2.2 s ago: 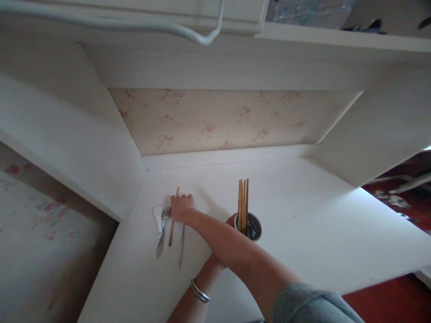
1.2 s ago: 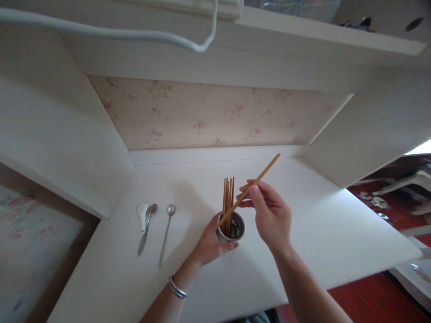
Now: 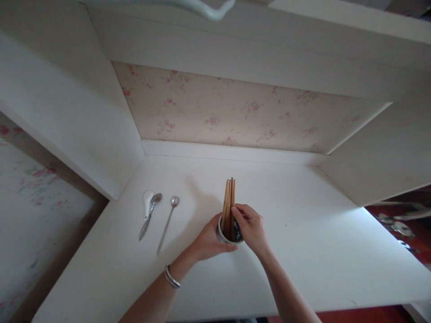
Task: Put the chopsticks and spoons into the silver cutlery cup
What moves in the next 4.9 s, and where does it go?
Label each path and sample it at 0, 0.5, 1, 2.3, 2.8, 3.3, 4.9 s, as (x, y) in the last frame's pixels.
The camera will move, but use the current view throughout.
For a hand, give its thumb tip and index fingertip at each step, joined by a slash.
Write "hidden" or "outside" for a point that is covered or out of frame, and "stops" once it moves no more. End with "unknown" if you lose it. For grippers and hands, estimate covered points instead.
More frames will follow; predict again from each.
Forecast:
bunch of wooden chopsticks: (228, 208) (228, 208) (228, 208) (233, 200) stops
short metal spoon: (150, 215) (150, 215) (150, 215) (150, 215) (159, 204) (227, 200) (223, 210)
left hand: (238, 250)/(234, 215) (238, 249)/(233, 215) (238, 250)/(233, 215) (158, 214)/(154, 210) (158, 212)/(157, 208) (223, 199)/(216, 197) unknown
right hand: (234, 207)/(230, 208) (234, 207)/(230, 209) (234, 208)/(230, 209) (222, 234)/(233, 211) (223, 236)/(235, 210) (224, 236)/(235, 210) (161, 218)/(163, 223)

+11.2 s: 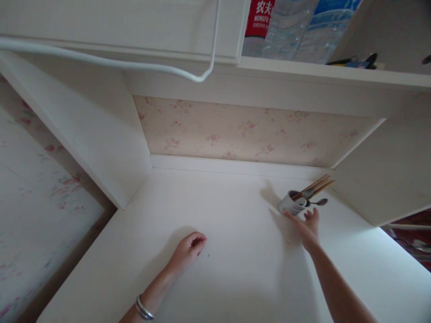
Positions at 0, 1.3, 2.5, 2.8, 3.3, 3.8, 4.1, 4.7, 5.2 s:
left hand: (206, 241)/(207, 243) (214, 230)/(211, 244) stops
right hand: (287, 211)/(311, 206) (213, 238)/(212, 254) stops

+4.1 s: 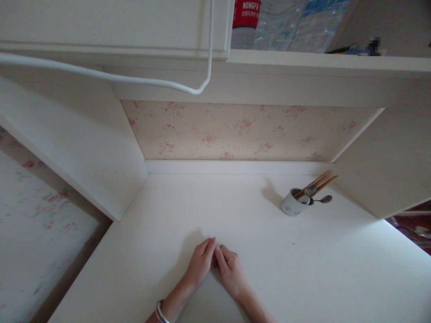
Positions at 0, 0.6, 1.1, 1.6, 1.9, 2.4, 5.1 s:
silver perforated cutlery cup: (294, 203) (294, 203) (294, 203) (294, 203) (294, 203) (279, 212) (230, 300)
bunch of wooden chopsticks: (316, 185) (316, 185) (316, 185) (316, 185) (316, 185) (291, 187) (175, 207)
short metal spoon: (308, 192) (308, 192) (308, 192) (308, 192) (308, 192) (288, 197) (168, 196)
long thin metal spoon: (319, 200) (319, 200) (319, 200) (319, 200) (319, 200) (297, 200) (162, 205)
white ceramic soup spoon: (304, 199) (304, 199) (304, 199) (304, 199) (304, 199) (288, 205) hidden
left hand: (216, 238)/(215, 253) (216, 238)/(215, 253) (216, 238)/(215, 252) (217, 240)/(213, 255) (219, 242)/(215, 257) (210, 236)/(213, 235) (158, 188)/(160, 190)
right hand: (215, 247)/(216, 264) (215, 248)/(215, 264) (215, 248)/(216, 264) (247, 232)/(249, 236) (289, 208)/(318, 210) (274, 213)/(281, 206) (244, 290)/(227, 276)

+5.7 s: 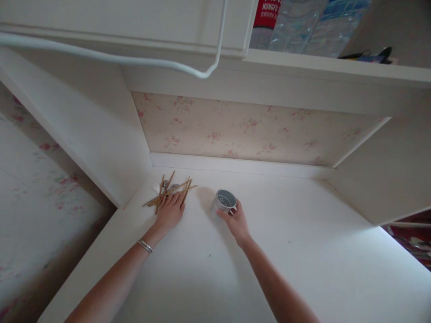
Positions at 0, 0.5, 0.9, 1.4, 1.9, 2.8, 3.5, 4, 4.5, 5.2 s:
silver perforated cutlery cup: (224, 204) (209, 188) stops
long thin metal spoon: (167, 195) (167, 195) (167, 195) (167, 195) (167, 195) (167, 195) (166, 200) (167, 206) (167, 211) (167, 211)
left hand: (184, 204)/(184, 195) (181, 200)/(180, 190) (211, 225)/(214, 221) (223, 234)/(225, 235) (223, 234)/(226, 236) (224, 234)/(226, 237) (185, 188)/(178, 178) (181, 189)/(178, 184) stops
right hand: (218, 211)/(228, 197) (203, 198)/(216, 183) (225, 242)/(225, 243) (220, 247)/(219, 250) (220, 248)/(218, 252) (220, 250)/(217, 252) (220, 244)/(219, 248) stops

